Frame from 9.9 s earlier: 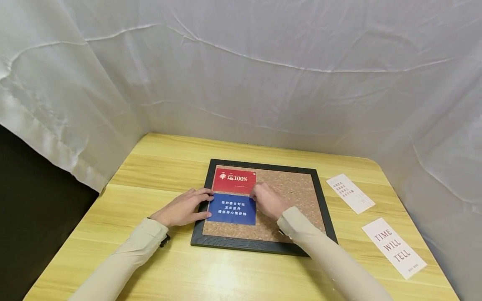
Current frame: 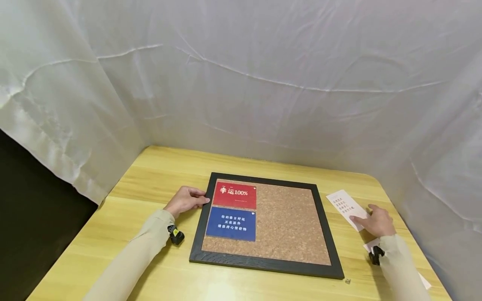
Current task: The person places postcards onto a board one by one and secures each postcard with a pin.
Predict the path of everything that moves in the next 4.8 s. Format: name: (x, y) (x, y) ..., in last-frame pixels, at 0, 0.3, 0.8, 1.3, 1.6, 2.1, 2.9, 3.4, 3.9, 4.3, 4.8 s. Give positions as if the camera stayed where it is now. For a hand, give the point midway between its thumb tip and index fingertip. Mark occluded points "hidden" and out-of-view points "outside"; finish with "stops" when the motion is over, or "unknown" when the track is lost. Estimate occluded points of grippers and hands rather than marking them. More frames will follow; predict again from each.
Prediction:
white postcard with red Chinese text: (349, 209) (349, 210) (352, 212) (350, 212) (349, 210) (346, 204) (327, 201) (313, 203) (299, 209) (296, 212) (289, 213)
right hand: (363, 212) (361, 218) (361, 222) (365, 220) (362, 218) (360, 212) (341, 209) (327, 210) (314, 215) (310, 219) (304, 221)

